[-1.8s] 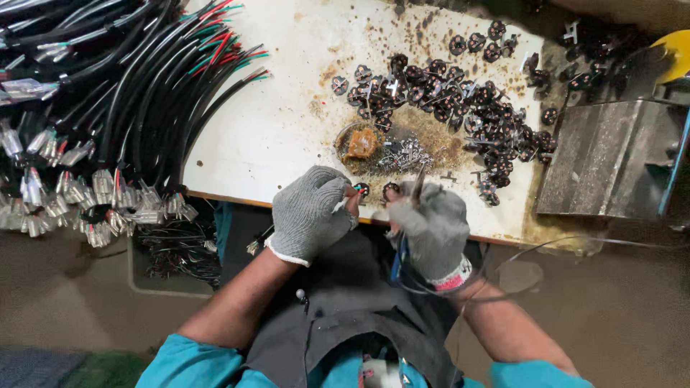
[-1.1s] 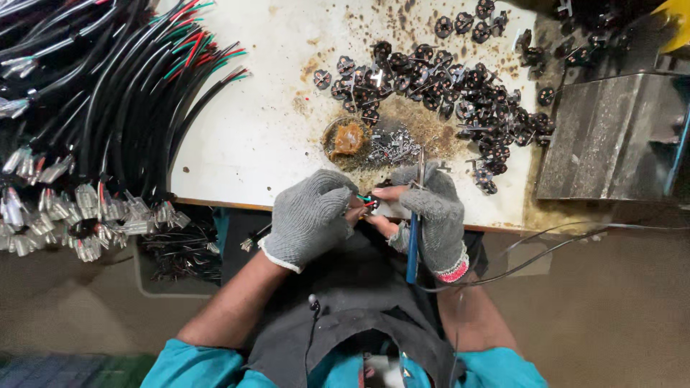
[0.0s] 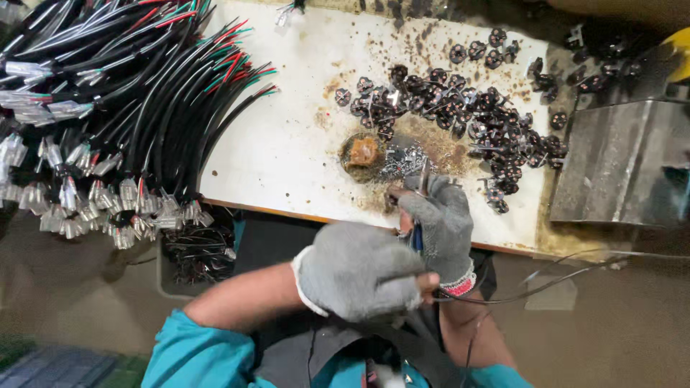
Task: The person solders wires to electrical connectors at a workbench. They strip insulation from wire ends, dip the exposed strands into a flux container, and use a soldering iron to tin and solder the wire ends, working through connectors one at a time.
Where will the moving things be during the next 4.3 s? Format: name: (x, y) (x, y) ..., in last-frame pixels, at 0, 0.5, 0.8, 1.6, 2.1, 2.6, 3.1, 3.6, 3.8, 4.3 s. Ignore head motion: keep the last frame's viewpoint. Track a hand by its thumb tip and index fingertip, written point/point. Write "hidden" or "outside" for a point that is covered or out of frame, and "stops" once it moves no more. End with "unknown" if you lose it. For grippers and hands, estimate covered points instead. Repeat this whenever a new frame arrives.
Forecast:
blue-handled soldering iron: (418, 221) (425, 213) (422, 218) (417, 265) (418, 269) (423, 263) (424, 250) (441, 217) (438, 208) (423, 217)
black cable with colored wires: (215, 135) (220, 133) (220, 151) (330, 259) (331, 256) (332, 254) (328, 254) (301, 158) (310, 153) (305, 167)
left hand: (411, 267)/(411, 260) (229, 137)/(210, 123) (235, 148)/(224, 146) (364, 273)/(363, 246) (362, 262)/(358, 253) (363, 260)/(366, 244) (365, 251)/(357, 243) (331, 157)/(325, 155) (339, 151)/(333, 145) (336, 163)/(327, 161)
right hand: (401, 218)/(397, 191) (398, 195)/(402, 175) (394, 197)/(400, 181) (369, 252)/(369, 248) (376, 255)/(382, 251) (377, 257)/(382, 252) (377, 243)/(381, 238) (407, 191)/(420, 190) (404, 189)/(413, 185) (391, 202)/(401, 195)

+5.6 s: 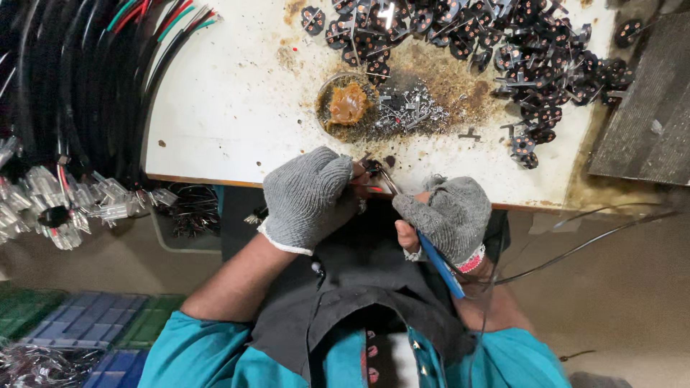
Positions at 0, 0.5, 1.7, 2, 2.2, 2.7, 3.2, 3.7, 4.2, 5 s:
blue-handled soldering iron: (420, 235) (414, 229) (421, 233) (412, 228) (412, 227) (446, 227) (446, 185) (444, 191) (440, 205) (440, 209)
left hand: (360, 189)/(360, 173) (363, 177)/(354, 169) (362, 185)/(351, 181) (363, 181)/(353, 173) (361, 178)/(354, 170) (361, 187)/(358, 178) (363, 189)/(358, 179) (359, 181)/(353, 173) (361, 201)/(362, 194) (363, 212)/(353, 201)
right hand: (396, 220)/(396, 206) (399, 219)/(400, 212) (400, 222)/(400, 206) (394, 206)/(400, 221) (391, 212)/(403, 230) (422, 210)/(428, 192) (407, 187)/(412, 169) (393, 180)/(401, 166) (386, 196)/(431, 181) (382, 201)/(390, 196)

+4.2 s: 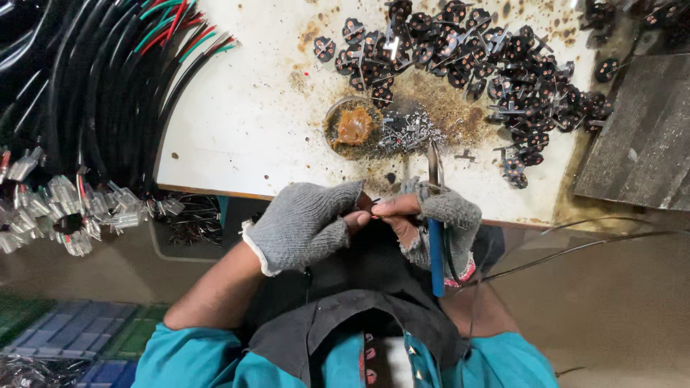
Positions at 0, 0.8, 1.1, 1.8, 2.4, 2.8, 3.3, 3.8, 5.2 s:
blue-handled soldering iron: (436, 224) (435, 227) (431, 252) (451, 210) (448, 212) (446, 212) (434, 243) (401, 236) (424, 251)
black cable with colored wires: (323, 218) (321, 224) (317, 235) (272, 141) (272, 140) (273, 142) (300, 244) (310, 248) (304, 221)
round black connector: (371, 181) (368, 178) (362, 188) (299, 89) (299, 87) (299, 88) (354, 208) (377, 217) (365, 193)
left hand: (363, 219)/(363, 211) (364, 228)/(355, 218) (365, 239)/(352, 234) (316, 132)/(304, 131) (316, 130)/(305, 130) (316, 132)/(305, 133) (341, 262)/(332, 254) (351, 261)/(345, 250) (357, 205)/(349, 202)
right hand: (386, 215)/(428, 203) (382, 218)/(389, 214) (378, 237)/(385, 235) (411, 181)/(416, 177) (407, 182)/(413, 184) (409, 183)/(410, 178) (376, 227)/(393, 201) (378, 227)/(373, 213) (389, 260)/(398, 223)

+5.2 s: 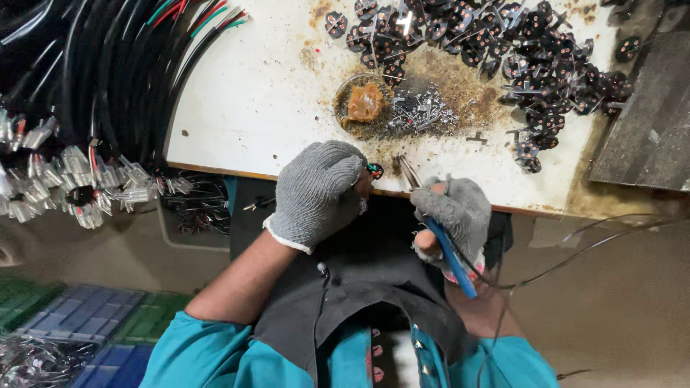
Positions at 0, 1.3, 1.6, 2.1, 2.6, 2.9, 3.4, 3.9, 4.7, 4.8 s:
blue-handled soldering iron: (433, 224) (421, 236) (421, 236) (411, 234) (412, 234) (428, 226) (526, 125) (463, 192) (426, 186) (418, 198)
round black connector: hidden hidden hidden hidden hidden hidden hidden (406, 166) (402, 150) (402, 152)
right hand: (397, 233)/(407, 197) (397, 217)/(409, 212) (406, 227)/(399, 214) (392, 225)/(391, 224) (396, 227)/(392, 219) (401, 222)/(408, 203) (489, 95)/(532, 76) (427, 169)/(461, 157) (406, 168)/(406, 152) (402, 183)/(398, 163)

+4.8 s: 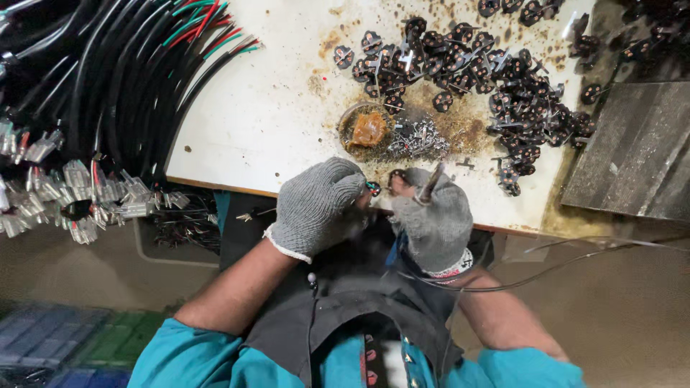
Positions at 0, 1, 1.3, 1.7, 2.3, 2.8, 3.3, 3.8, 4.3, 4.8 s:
blue-handled soldering iron: (412, 221) (429, 222) (424, 240) (406, 228) (440, 231) (412, 205) (411, 212) (453, 236) (432, 248) (436, 254)
black cable with colored wires: (310, 204) (311, 204) (310, 203) (308, 207) (340, 13) hidden hidden hidden hidden hidden
black cable with colored wires: hidden (189, 101) (189, 101) (189, 101) (189, 101) (189, 101) (192, 116) (312, 232) (320, 250) (322, 251)
round black connector: (373, 188) (372, 188) (371, 189) (369, 188) (432, 55) hidden hidden hidden hidden hidden
left hand: (366, 197)/(359, 191) (365, 196)/(358, 192) (365, 199)/(357, 194) (352, 205)/(355, 193) (370, 126)/(379, 71) (261, 166)/(255, 159) (209, 124)/(193, 124) (323, 234)/(313, 227) (363, 257)/(362, 236) (358, 247)/(354, 247)
right hand: (397, 206)/(394, 188) (402, 194)/(404, 184) (393, 215)/(391, 200) (383, 206)/(375, 194) (394, 206)/(415, 193) (385, 187)/(396, 184) (386, 187)/(395, 184) (391, 223)/(405, 198) (371, 236)/(378, 230) (377, 249)/(383, 245)

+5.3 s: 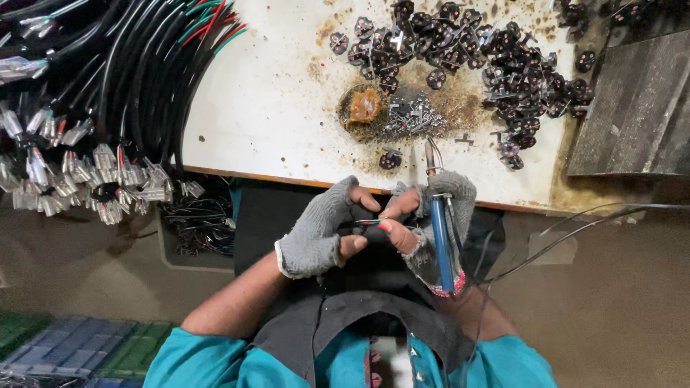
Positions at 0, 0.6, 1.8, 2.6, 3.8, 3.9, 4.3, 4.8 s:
blue-handled soldering iron: (438, 213) (437, 222) (431, 236) (428, 178) (438, 199) (430, 201) (427, 210) (421, 219)
black cable with colored wires: (334, 226) (329, 237) (327, 245) (294, 124) (320, 186) stops
round black connector: (390, 160) (390, 160) (390, 160) (390, 158) (376, 164) stops
left hand: (366, 236)/(362, 217) (378, 237)/(348, 232) (369, 242)/(359, 235) (334, 117)/(328, 117) (359, 182)/(361, 175) (360, 181)/(362, 172) (365, 186)/(365, 171) (368, 185)/(360, 171)
right hand: (380, 224)/(391, 213) (383, 225)/(390, 220) (382, 235)/(393, 230) (383, 167)/(411, 164) (416, 212)/(427, 169) (407, 211)/(422, 170) (401, 216)/(412, 185) (397, 219)/(400, 198)

